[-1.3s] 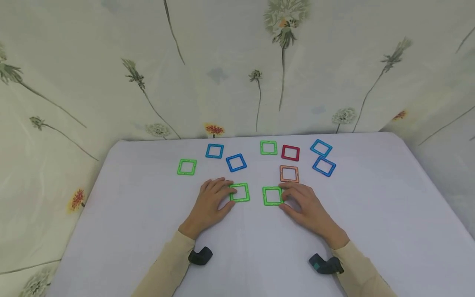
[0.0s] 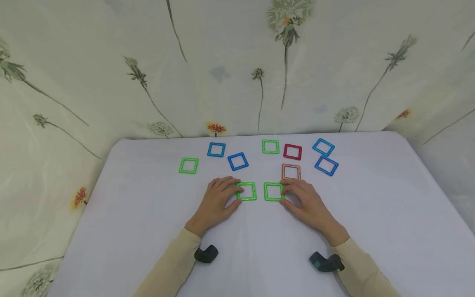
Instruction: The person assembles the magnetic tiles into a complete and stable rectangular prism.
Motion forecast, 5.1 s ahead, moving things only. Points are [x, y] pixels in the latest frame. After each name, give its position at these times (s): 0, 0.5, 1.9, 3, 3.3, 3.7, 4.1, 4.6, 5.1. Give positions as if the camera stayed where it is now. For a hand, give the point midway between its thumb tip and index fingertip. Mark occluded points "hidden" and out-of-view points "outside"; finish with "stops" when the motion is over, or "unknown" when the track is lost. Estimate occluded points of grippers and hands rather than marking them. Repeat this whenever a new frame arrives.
left hand: [251, 194] [252, 194] [254, 192] [254, 193] [253, 189] [246, 176] [250, 165] [251, 165] [251, 162]

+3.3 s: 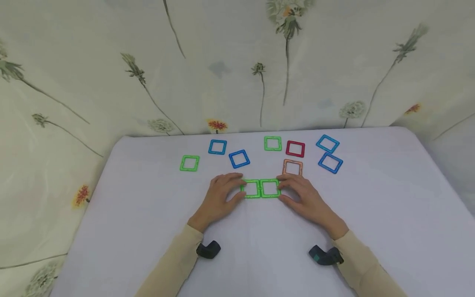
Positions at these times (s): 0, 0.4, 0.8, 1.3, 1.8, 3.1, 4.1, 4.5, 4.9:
left hand: [255, 187] [248, 174] [251, 163] [252, 163] [252, 159] [249, 156] [246, 155] stops

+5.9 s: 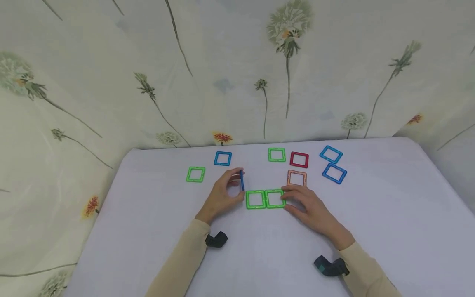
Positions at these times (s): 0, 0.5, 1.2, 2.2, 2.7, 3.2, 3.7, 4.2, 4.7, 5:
blue square magnetic tile: [242, 181] [242, 186] [242, 191] [244, 194] stops
left hand: [252, 180] [252, 185] [252, 189] [253, 193] [254, 193] [254, 193] [254, 201] stops
right hand: [290, 202] [290, 202] [290, 202] [290, 202] [290, 202] [289, 201] [290, 201] [295, 198] [306, 190] [308, 187]

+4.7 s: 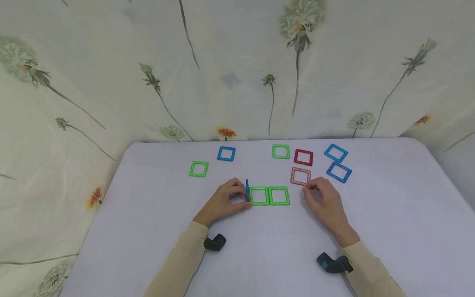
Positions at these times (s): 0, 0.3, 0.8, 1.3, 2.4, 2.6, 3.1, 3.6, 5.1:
green square magnetic tile: [259, 196] [259, 196] [259, 196] [259, 196] [260, 192] [259, 191] [260, 186] [261, 184] [263, 183]
green square magnetic tile: [279, 196] [279, 196] [279, 196] [279, 196] [279, 192] [279, 191] [280, 186] stops
blue square magnetic tile: [247, 191] [247, 191] [247, 191] [248, 191] [250, 185] [249, 184] [250, 180] [251, 177] [252, 177]
orange and dark blue square tile: [301, 176] [301, 176] [302, 177] [303, 181] [303, 177] [303, 177] [300, 177] [297, 173] [282, 164]
left hand: [258, 201] [258, 201] [258, 201] [259, 201] [261, 196] [260, 195] [262, 190] [262, 188] [262, 186]
right hand: [310, 188] [312, 185] [311, 186] [311, 188] [318, 178] [318, 178] [316, 176] [313, 172] [297, 160]

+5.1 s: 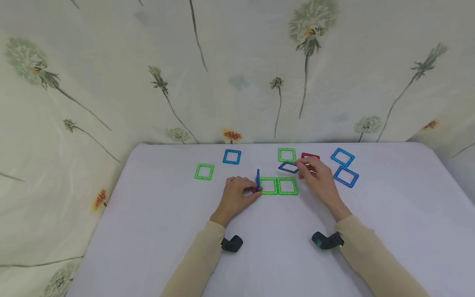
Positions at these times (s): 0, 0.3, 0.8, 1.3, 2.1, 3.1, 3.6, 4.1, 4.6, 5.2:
orange and dark blue square tile: [289, 167] [284, 167] [280, 166] [276, 169] [271, 171] [269, 173] stops
right hand: [303, 164] [298, 162] [294, 163] [289, 164] [284, 166] [281, 167] stops

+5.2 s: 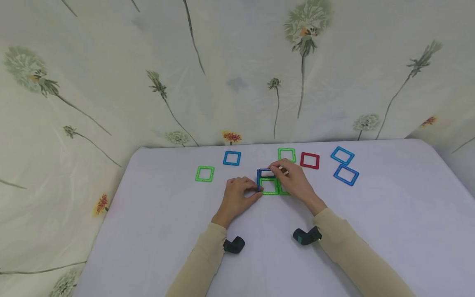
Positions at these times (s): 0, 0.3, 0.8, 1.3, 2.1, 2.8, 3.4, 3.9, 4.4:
right hand: [278, 168] [278, 168] [283, 165] [295, 165] [319, 167] [336, 168] [351, 168] [360, 168] [355, 171]

